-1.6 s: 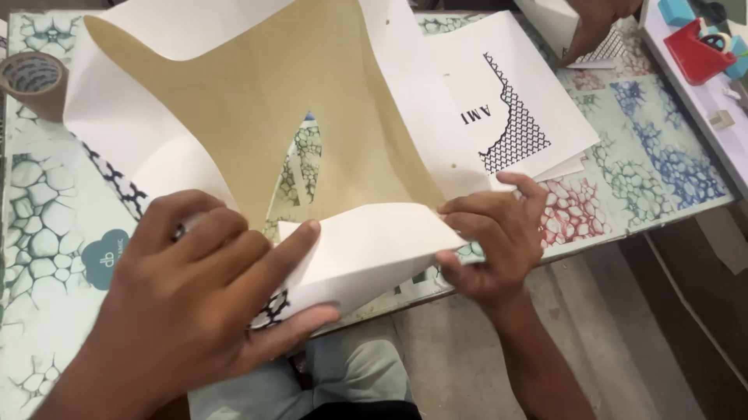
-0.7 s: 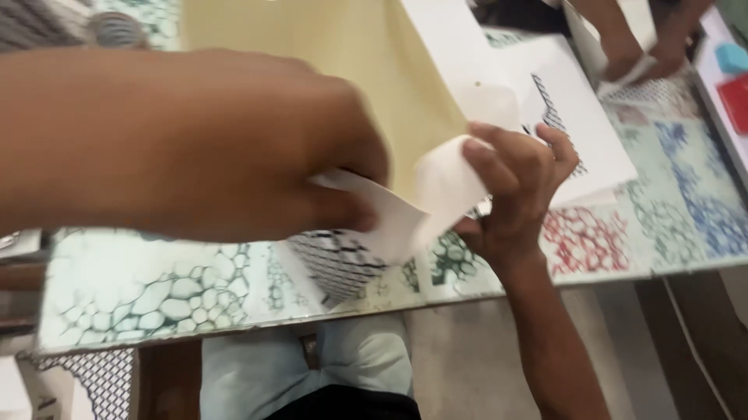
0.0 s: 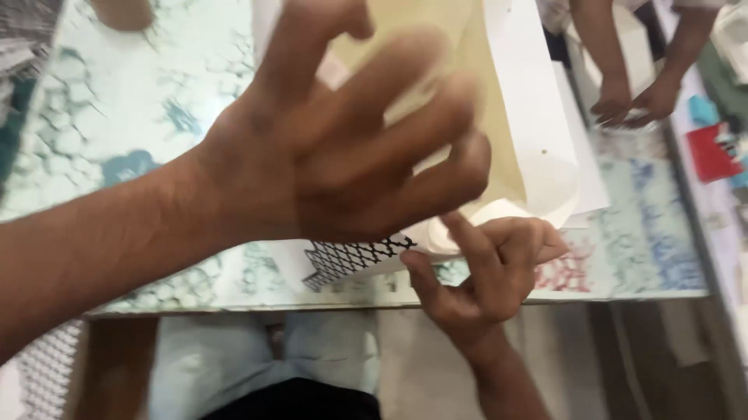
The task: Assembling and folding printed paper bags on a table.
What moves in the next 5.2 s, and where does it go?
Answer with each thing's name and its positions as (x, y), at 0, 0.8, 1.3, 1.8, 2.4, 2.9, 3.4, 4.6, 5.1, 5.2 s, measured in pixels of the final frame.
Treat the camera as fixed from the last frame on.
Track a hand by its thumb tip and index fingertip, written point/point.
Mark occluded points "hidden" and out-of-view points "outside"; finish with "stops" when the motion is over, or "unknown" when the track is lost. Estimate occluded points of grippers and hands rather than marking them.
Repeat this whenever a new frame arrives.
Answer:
white AMBER paper bag with black lattice print: (467, 82) (404, 140) (374, 156) (309, 205) (266, 213) (239, 217) (257, 208) (261, 201) (264, 205) (266, 208)
left hand: (449, 194)/(395, 116) (434, 282)/(369, 210) (421, 208)/(354, 160) unknown
right hand: (397, 248)/(448, 205) (463, 270)/(482, 272) (578, 252)/(587, 225) (532, 107)/(532, 95) (305, 160)/(322, 118) (320, 150)/(336, 113) (209, 107)/(228, 101) (272, 61)/(293, 16) (313, 153)/(347, 111) (332, 140)/(365, 103)

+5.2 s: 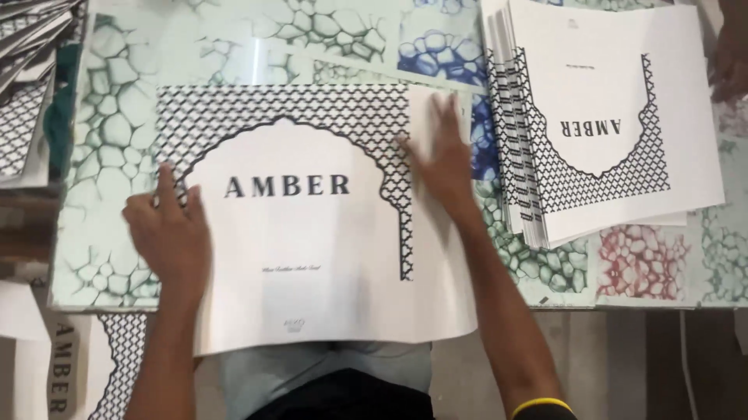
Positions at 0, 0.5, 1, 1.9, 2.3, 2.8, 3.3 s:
white AMBER paper bag with black lattice print: (321, 216) (317, 222) (319, 222) (326, 264) (277, 225) (277, 218) (295, 203)
left hand: (197, 194)/(166, 173) (187, 201)/(157, 182) (190, 198)/(154, 180) (402, 126)/(354, 135) (391, 67)/(364, 67) (365, 128)/(354, 85) (242, 137)/(205, 87)
right hand: (397, 141)/(437, 96) (442, 106)/(463, 96) (473, 92)/(458, 96) (568, 101)/(512, 150) (436, 91)/(435, 83) (439, 110)/(445, 112) (392, 122)/(429, 86)

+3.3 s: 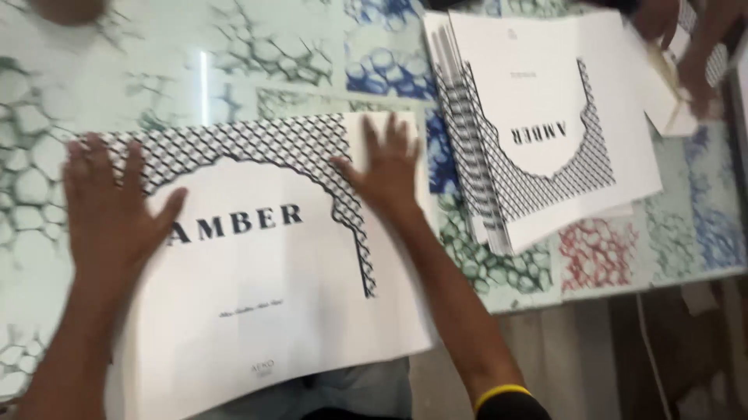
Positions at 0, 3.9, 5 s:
white AMBER paper bag with black lattice print: (251, 251) (234, 242) (235, 259)
right hand: (343, 151)/(376, 111) (343, 252)/(369, 210) (346, 255)/(371, 214)

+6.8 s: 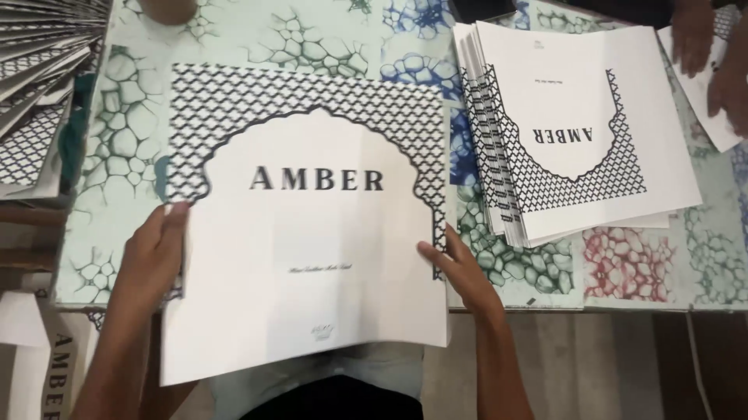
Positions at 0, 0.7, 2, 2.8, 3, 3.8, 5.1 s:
white AMBER paper bag with black lattice print: (310, 216) (324, 219) (326, 221) (318, 236) (312, 218) (335, 190) (297, 227)
left hand: (180, 206)/(187, 223) (240, 208)/(228, 167) (279, 137)/(280, 94) (262, 321)/(246, 283) (248, 328)/(222, 279) (327, 310)/(325, 259) unknown
right hand: (423, 245)/(429, 218) (396, 238)/(436, 223) (360, 156)/(370, 119) (370, 149)/(378, 122) (402, 156)/(410, 139) (394, 288)/(398, 255) (432, 272)/(428, 248)

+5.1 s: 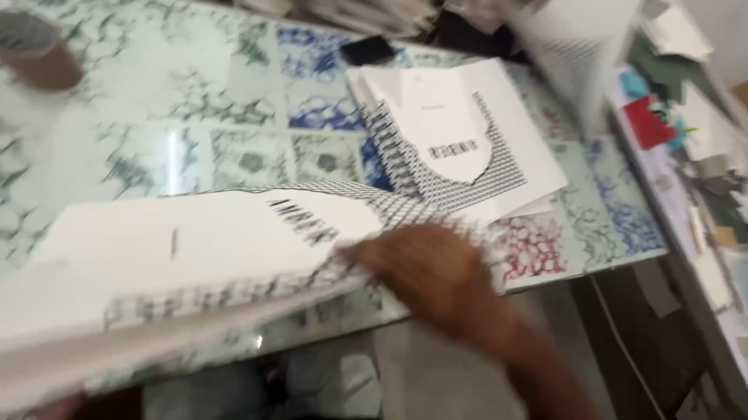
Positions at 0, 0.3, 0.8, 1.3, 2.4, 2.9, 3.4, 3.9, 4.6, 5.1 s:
white AMBER paper bag with black lattice print: (234, 257) (273, 220) (250, 233) (253, 253) (250, 245) (246, 245) (255, 241) (260, 218) (244, 243) (240, 228)
right hand: (364, 270)/(355, 250) (350, 110)/(336, 58) (248, 229)/(253, 187) (240, 230)/(245, 169) (257, 309)/(238, 218) (244, 279)/(238, 189) (247, 232)/(241, 158) (255, 244)/(244, 183) (236, 195)/(221, 149) (236, 340)/(237, 253)

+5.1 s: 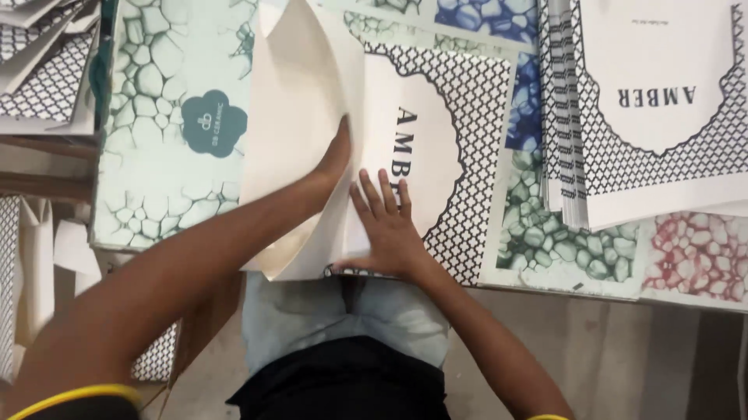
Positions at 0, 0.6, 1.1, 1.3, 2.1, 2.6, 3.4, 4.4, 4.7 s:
white AMBER paper bag with black lattice print: (368, 157) (371, 153) (392, 221) (395, 251) (405, 230) (401, 234) (390, 231) (379, 216) (375, 214)
left hand: (351, 109)/(369, 116) (407, 182)/(357, 175) (368, 244)/(350, 202) (347, 173)/(323, 174) (387, 141)/(428, 84) (360, 119)/(372, 103) (359, 90)/(365, 88) (367, 161)/(382, 118) (363, 165)/(379, 115)
right hand: (337, 272)/(359, 184) (400, 81)/(410, 36) (424, 103)/(409, 89) (421, 135)/(399, 131) (422, 134)/(406, 112) (411, 121)/(412, 104) (409, 117)/(434, 106) (405, 104)/(427, 92) (399, 102)/(418, 89)

